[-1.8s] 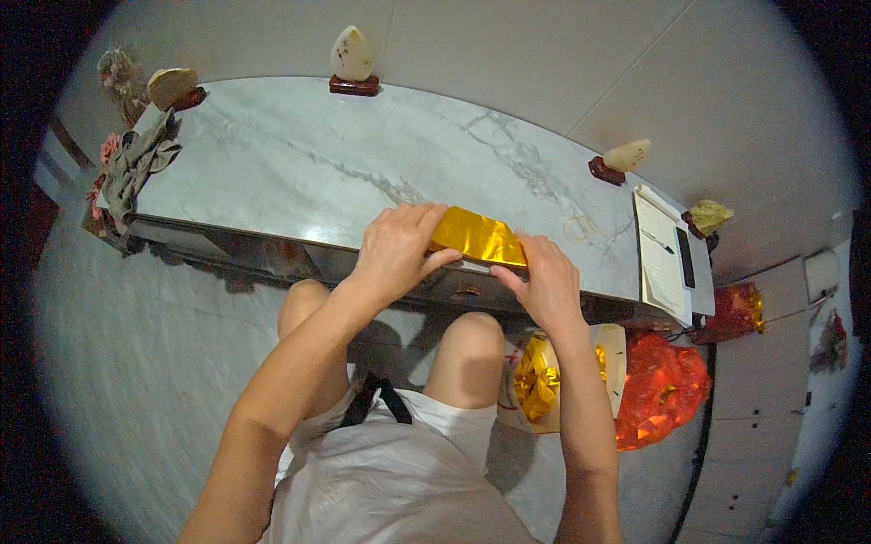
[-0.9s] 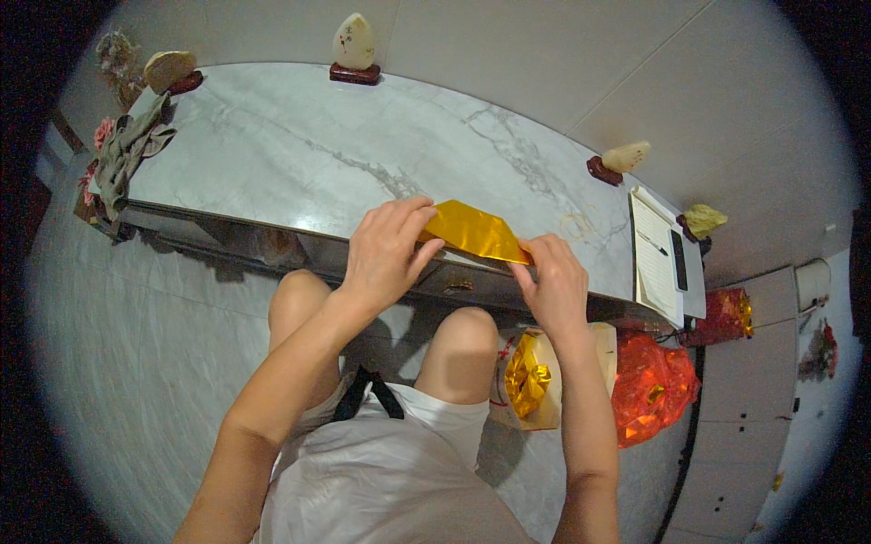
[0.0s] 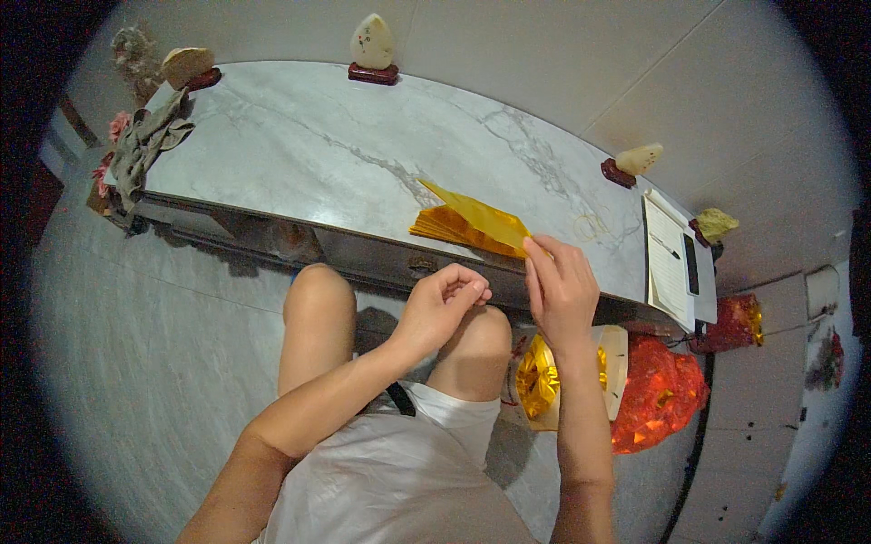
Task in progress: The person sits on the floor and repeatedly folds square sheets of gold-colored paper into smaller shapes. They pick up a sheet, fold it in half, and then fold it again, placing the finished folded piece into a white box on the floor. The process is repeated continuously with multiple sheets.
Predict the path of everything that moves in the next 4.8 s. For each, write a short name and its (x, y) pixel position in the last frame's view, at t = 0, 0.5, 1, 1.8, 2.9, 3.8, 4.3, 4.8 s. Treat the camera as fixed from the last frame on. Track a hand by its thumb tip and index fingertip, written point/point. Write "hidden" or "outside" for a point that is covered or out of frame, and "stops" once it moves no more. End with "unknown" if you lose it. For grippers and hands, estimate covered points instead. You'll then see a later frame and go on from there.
gold paper sheet: (479, 218) (436, 258) (408, 296) (444, 332) (444, 351) (440, 359) (457, 370) (457, 367)
left hand: (478, 283)/(484, 286) (458, 308)/(467, 307) (448, 333)/(451, 330) (404, 324)/(428, 303) (410, 341)/(418, 308) (416, 331)/(430, 322) (431, 376)/(441, 332) (421, 376)/(436, 344)
right hand: (526, 264)/(528, 242) (473, 334)/(476, 310) (470, 349)/(476, 317) (498, 356)/(493, 325) (488, 356)/(487, 334) (479, 358)/(480, 336) (505, 366)/(498, 347) (496, 381)/(498, 356)

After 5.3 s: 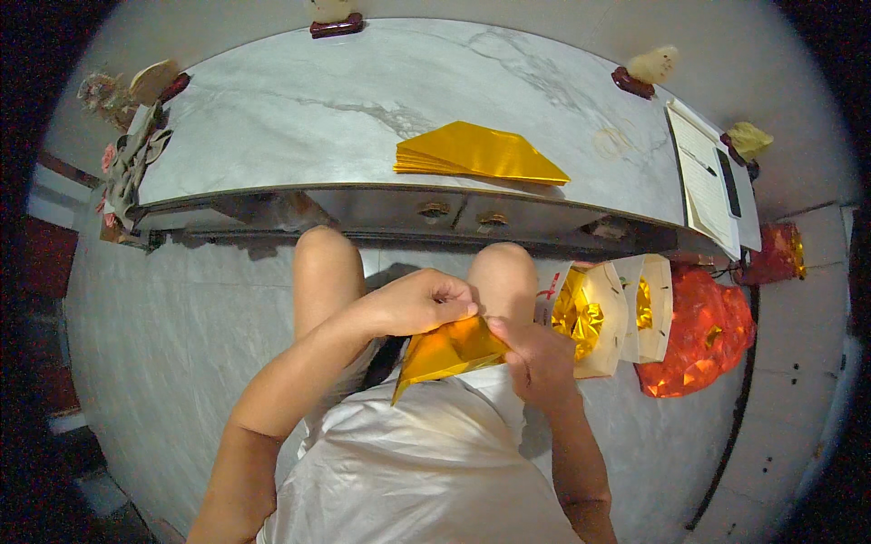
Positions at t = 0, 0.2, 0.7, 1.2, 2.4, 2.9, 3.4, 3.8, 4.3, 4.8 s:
gold paper sheet: (449, 350) (444, 360) (540, 321) hidden hidden hidden hidden hidden hidden hidden
gold paper sheet: hidden hidden hidden hidden hidden (475, 151) (472, 143) (416, 214) (409, 227) (409, 235)
left hand: (475, 310)/(461, 325) (475, 319)/(460, 335) (472, 279)/(479, 304) (431, 295)/(440, 314) (436, 300)/(446, 316) (436, 301)/(449, 316) (448, 272)/(458, 286) (450, 259)/(466, 265) (439, 265)/(467, 270) (438, 267)/(465, 268)
right hand: (504, 349)/(491, 324) (500, 351)/(486, 327) (583, 329)/(568, 325) (604, 340)/(604, 345) (540, 184)/(544, 171) (542, 179)/(544, 168) (537, 178)/(539, 164) (472, 279)/(473, 261) (472, 286)/(475, 268) (473, 288)/(475, 271)

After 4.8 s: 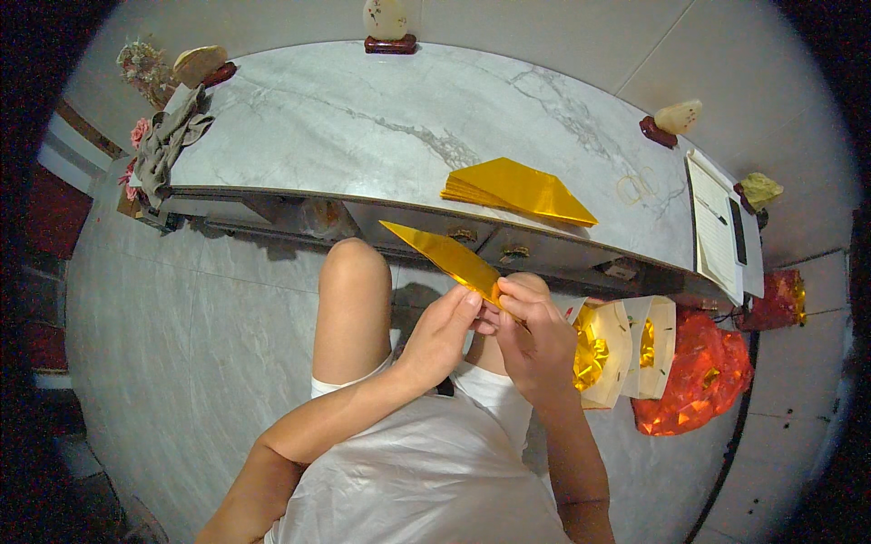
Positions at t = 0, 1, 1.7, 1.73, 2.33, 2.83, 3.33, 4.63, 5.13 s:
gold paper sheet: (449, 258) (458, 296) (473, 320) (473, 320) (475, 325) (487, 332) hidden hidden hidden
left hand: (473, 291)/(494, 295) (422, 280)/(443, 264) (439, 297)/(458, 286) (439, 297)/(457, 286) (435, 317)/(444, 276) (455, 332)/(464, 288) (459, 337)/(467, 313) (462, 342)/(469, 331) (463, 344)/(470, 334)
right hand: (502, 314)/(508, 298) (508, 330)/(508, 294) (519, 335)/(516, 317) (518, 335)/(515, 317) (512, 328)/(513, 309) (526, 335)/(529, 318) (618, 360)/(606, 361) (567, 223)/(569, 206) (572, 216)/(571, 206)

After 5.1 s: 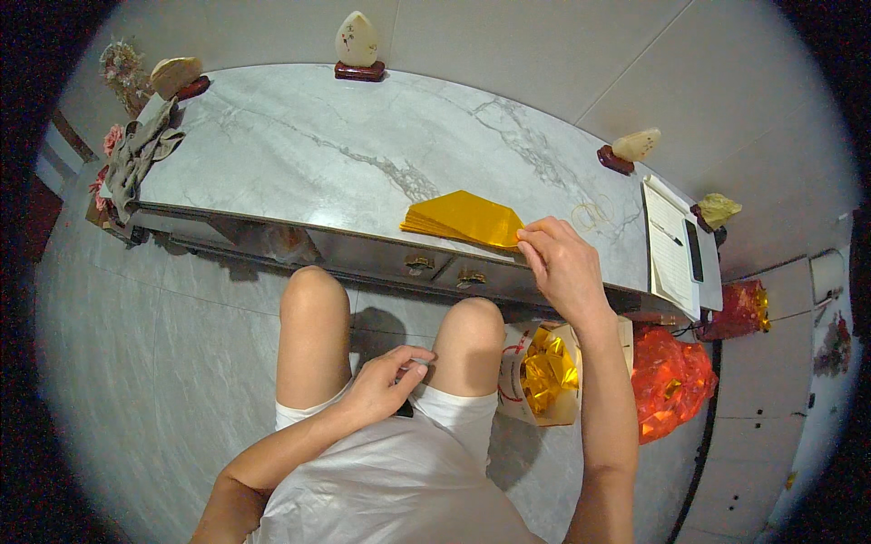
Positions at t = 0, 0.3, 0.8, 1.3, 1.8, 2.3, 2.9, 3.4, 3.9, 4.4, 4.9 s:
gold paper sheet: (471, 218) (472, 213) (412, 272) (405, 276) (403, 301) (409, 317) (419, 322) (421, 320) (423, 335) (423, 344) (430, 341)
left hand: (423, 368)/(429, 358) (423, 366)/(429, 358) (443, 314)/(453, 314) (428, 320)/(440, 320) (399, 294)/(397, 270) (377, 304)/(387, 277) (391, 318)/(405, 298) (380, 311)/(399, 293) (384, 321)/(407, 306) (385, 324)/(399, 312) (393, 338)/(402, 303)
right hand: (527, 246)/(526, 236) (531, 247)/(529, 239) (469, 316)/(478, 309) (443, 347)/(459, 332) (446, 355)/(453, 347) (421, 355)/(451, 305) (421, 346)/(448, 303) (472, 347)/(468, 311) (473, 350)/(467, 328) (461, 349)/(457, 329) (472, 339)/(467, 322)

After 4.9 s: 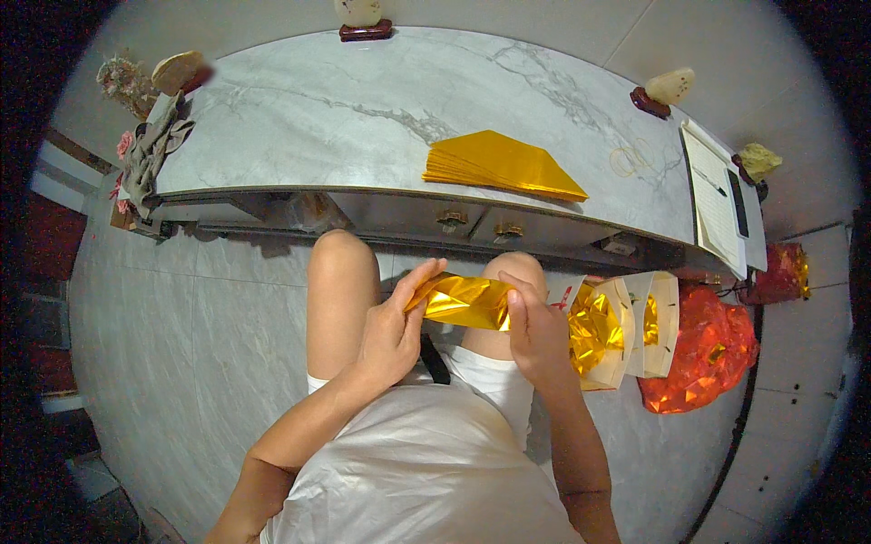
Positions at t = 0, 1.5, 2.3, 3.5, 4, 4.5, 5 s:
gold paper sheet: (464, 301) (461, 339) (472, 323) hidden hidden hidden hidden
left hand: (423, 299)/(431, 261) (472, 293)/(468, 308) (438, 250)/(455, 266) (477, 326)/(487, 300) (475, 328)/(485, 312) (466, 325)/(477, 311) unknown
right hand: (509, 296)/(503, 278) (508, 343)/(503, 300) (518, 317)/(516, 289) (611, 368)/(609, 379) (626, 300)/(626, 296) (563, 198)/(568, 175) (562, 203)/(570, 180)

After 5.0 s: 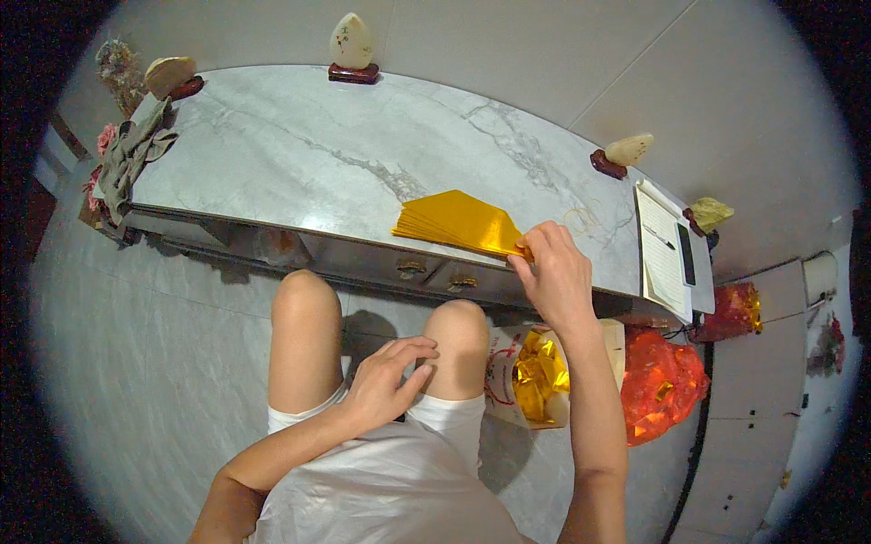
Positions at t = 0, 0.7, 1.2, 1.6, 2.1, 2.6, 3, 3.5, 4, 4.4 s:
gold paper sheet: (465, 219) (466, 219) (465, 218) (466, 219) (466, 218) (447, 232) (403, 283) (412, 311) (415, 321) (416, 323)
right hand: (517, 260)/(527, 240) (513, 260)/(525, 250) (516, 258)/(525, 246) (515, 259)/(526, 250) (517, 255)/(525, 251) (495, 291)/(504, 283) (452, 349)/(462, 341) (462, 368)/(468, 359) (440, 355)/(460, 317) (472, 354)/(466, 322)

